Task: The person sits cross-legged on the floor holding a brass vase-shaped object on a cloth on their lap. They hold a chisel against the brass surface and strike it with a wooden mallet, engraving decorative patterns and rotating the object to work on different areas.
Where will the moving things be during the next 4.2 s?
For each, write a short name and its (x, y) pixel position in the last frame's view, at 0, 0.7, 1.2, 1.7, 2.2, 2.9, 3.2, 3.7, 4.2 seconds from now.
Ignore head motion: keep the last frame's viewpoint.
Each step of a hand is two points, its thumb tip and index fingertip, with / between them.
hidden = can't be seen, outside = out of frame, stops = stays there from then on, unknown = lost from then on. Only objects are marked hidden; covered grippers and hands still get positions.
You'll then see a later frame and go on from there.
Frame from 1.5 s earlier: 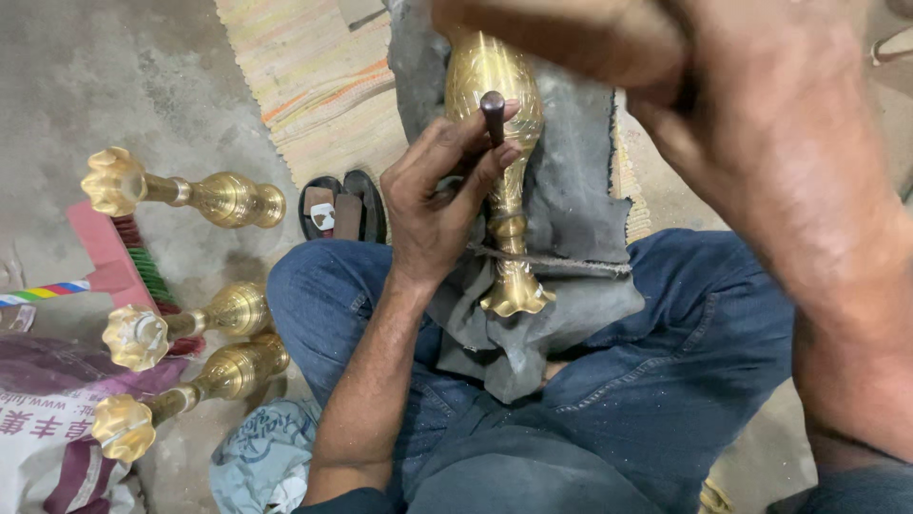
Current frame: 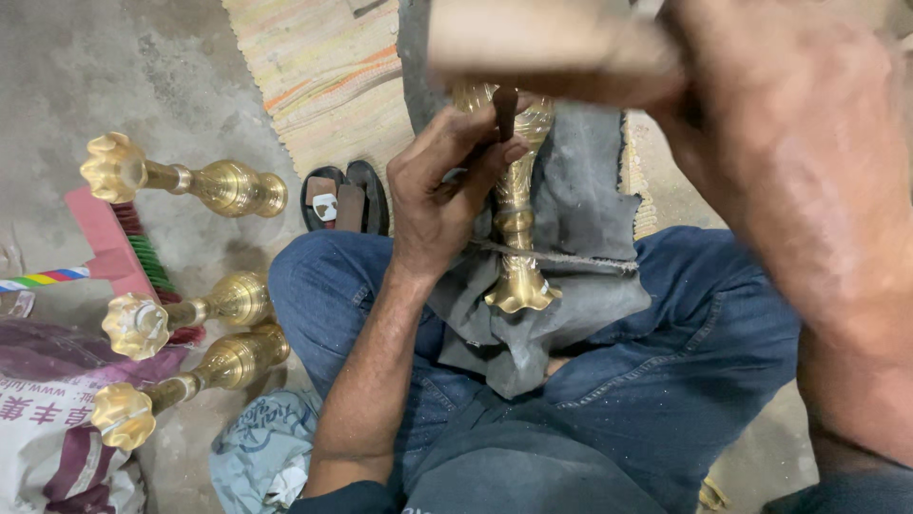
wooden block mallet: (564, 50) (575, 86) (588, 59) (572, 64) (572, 65) (564, 37) (557, 62) (536, 75) (597, 76)
metal chisel: (505, 117) (509, 118) (512, 119) (507, 129) (517, 142) (501, 125) (504, 130) hidden hidden
left hand: (519, 152)/(511, 116) (517, 150)/(506, 114) (525, 141)/(511, 105) (518, 153)/(506, 121) (525, 172)/(518, 138) (519, 158)/(504, 123) (512, 159)/(497, 127) (523, 145)/(520, 109) (517, 157)/(516, 121)
right hand: (721, 97)/(713, 59) (695, 103)/(710, 61) (707, 90)/(717, 46) (696, 75)/(708, 45) (702, 106)/(701, 74) (653, 82)/(676, 26) (668, 86)/(684, 26) (645, 96)/(632, 39) (691, 73)/(700, 34)

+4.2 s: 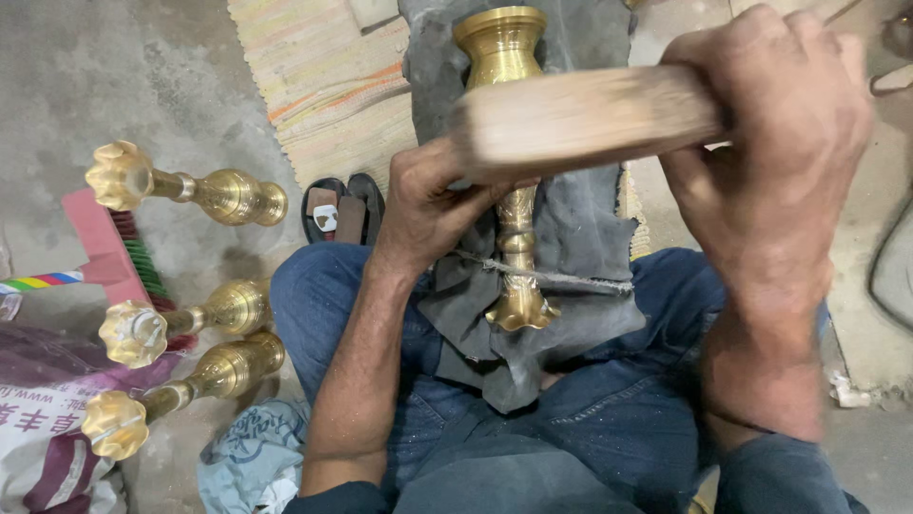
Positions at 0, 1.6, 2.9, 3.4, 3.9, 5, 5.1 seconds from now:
wooden block mallet: (599, 119) (584, 127) (754, 77) (609, 112) (672, 87) (677, 86) (669, 88)
metal chisel: hidden hidden (541, 153) (516, 171) (524, 159) (604, 148) (601, 146)
left hand: (521, 187)/(521, 154) (516, 186)/(522, 150) (534, 188)/(532, 147) (513, 188)/(516, 157) (522, 192)/(522, 153) (591, 184)/(596, 143) (588, 184)/(592, 141)
right hand: (685, 121)/(694, 89) (693, 130)/(690, 110) (719, 126)/(721, 110) (720, 138)/(720, 118) (722, 141)/(719, 123) (684, 121)/(718, 91) (683, 119)/(715, 92)

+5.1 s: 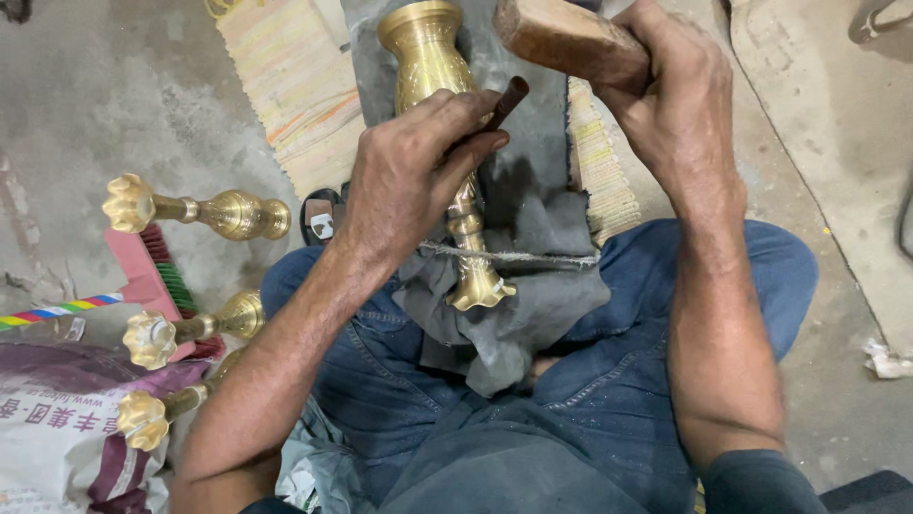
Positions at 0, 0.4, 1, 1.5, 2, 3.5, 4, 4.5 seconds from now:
wooden block mallet: (578, 43) (619, 38) (576, 41) (644, 43) (594, 41) (616, 47) (553, 65) (595, 40)
right hand: (600, 71)/(621, 39) (593, 66)/(615, 27) (599, 70)/(627, 63) (592, 66)/(622, 58) (596, 78)/(622, 72) (590, 79)/(625, 76) (585, 70)/(615, 69) (622, 83)/(633, 64)

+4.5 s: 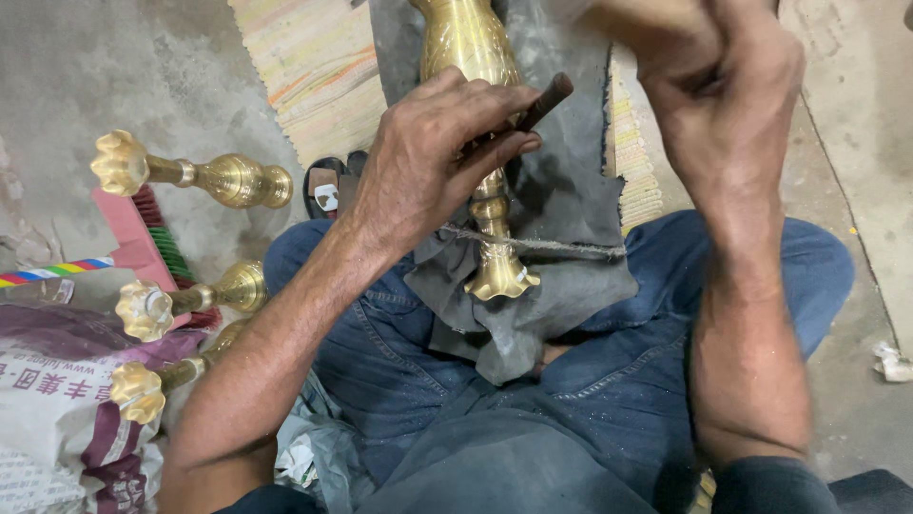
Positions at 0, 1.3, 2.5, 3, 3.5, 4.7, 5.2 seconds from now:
wooden block mallet: (649, 26) (594, 92) outside (622, 3) (540, 18) (553, 3) (546, 23)
metal chisel: (541, 106) hidden hidden hidden hidden (495, 86) (494, 100)
engraved brass vase: (482, 150) (482, 150) hidden (483, 98) (498, 126) stops
left hand: (532, 152)/(534, 93) (520, 171)/(523, 127) unknown
right hand: (673, 76)/(689, 55) (653, 47)/(670, 39) (628, 34)/(667, 22) (630, 36)/outside (627, 2)/outside (684, 39)/outside (682, 41)/outside

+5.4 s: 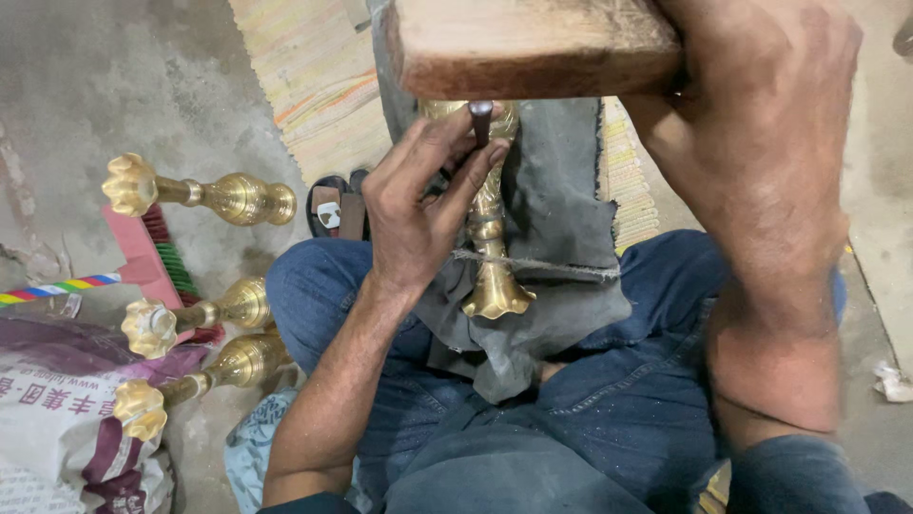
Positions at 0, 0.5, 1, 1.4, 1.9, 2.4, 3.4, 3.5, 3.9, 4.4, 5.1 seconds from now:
wooden block mallet: (542, 46) (541, 51) (623, 44) (566, 44) (533, 64) (521, 101) (541, 76) (533, 117) (536, 118) (561, 108) (645, 93)
metal chisel: (481, 124) (486, 122) (487, 125) (489, 130) (492, 132) (496, 155) (501, 150) (501, 171) hidden hidden (510, 160)
left hand: (500, 155)/(483, 108) (499, 155)/(479, 110) (500, 159)/(483, 124) (501, 160)/(479, 125) (507, 166)/(489, 128) (507, 170)/(489, 141) (512, 177)/(493, 148) (513, 179)/(492, 150) (511, 181)/(496, 154) (519, 185)/(501, 157) (516, 190)/(499, 160)
right hand: (647, 91)/(650, 36) (659, 80)/(658, 42) (660, 93)/(660, 53) (654, 106)/(641, 41) (657, 99)/(659, 53) (660, 100)/(644, 78) (639, 103)/(649, 58) (646, 103)/(638, 63) (652, 101)/(638, 63) (641, 91)/(638, 58) (636, 82)/(643, 55)

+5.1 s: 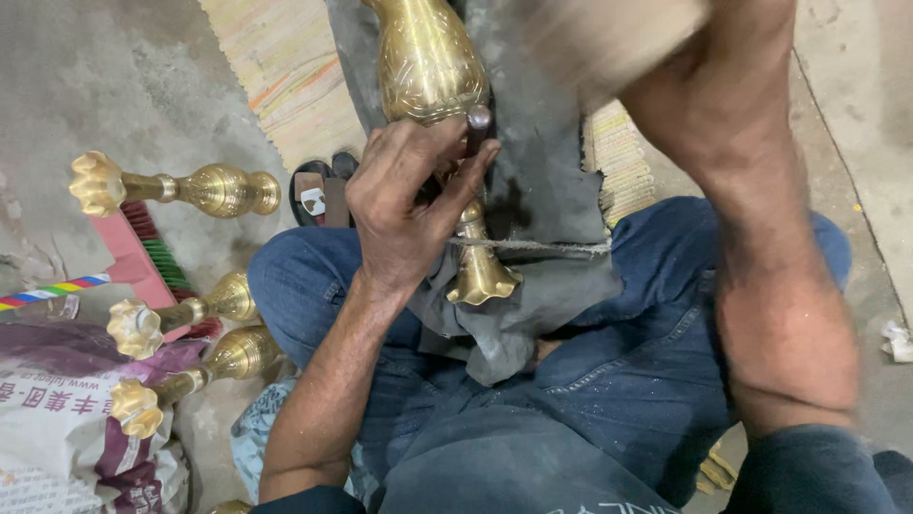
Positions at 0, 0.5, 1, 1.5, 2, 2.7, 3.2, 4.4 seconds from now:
wooden block mallet: (621, 40) (596, 19) (525, 16) outside outside outside outside outside
metal chisel: (478, 128) (412, 150) (420, 85) (414, 77) (420, 73) (421, 56) (426, 61) (425, 81)
left hand: (488, 162)/(464, 130) (456, 154)/(424, 130) (441, 123)/(416, 66) (432, 118)/(400, 60) (436, 116)/(412, 66) (437, 108)/(408, 52) (438, 114)/(420, 60) (432, 129)/(413, 67)
right hand: (611, 29)/outside (617, 44)/(634, 5) (602, 59)/(603, 18) (638, 40)/outside (614, 35)/outside (609, 40)/outside (602, 21)/outside (595, 59)/(636, 34)

